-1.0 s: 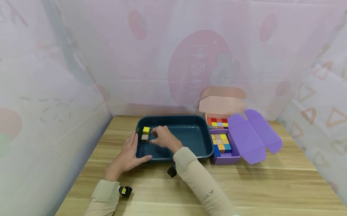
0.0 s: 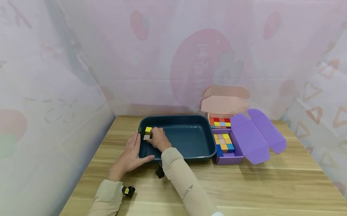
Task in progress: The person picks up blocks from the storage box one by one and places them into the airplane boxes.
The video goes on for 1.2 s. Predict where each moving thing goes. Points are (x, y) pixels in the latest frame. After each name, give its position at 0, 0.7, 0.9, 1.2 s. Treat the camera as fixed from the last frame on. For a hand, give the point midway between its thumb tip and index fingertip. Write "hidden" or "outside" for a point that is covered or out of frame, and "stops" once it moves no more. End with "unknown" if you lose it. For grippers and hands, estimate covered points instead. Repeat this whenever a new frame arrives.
plain wooden block: (147, 138) (156, 138) (159, 140) (169, 141)
right hand: (144, 139) (153, 138) (157, 140) (166, 142)

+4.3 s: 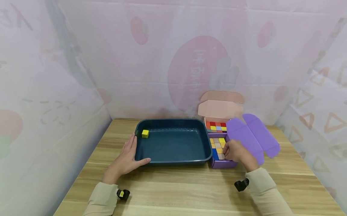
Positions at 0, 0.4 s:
right hand: (219, 157) (211, 147)

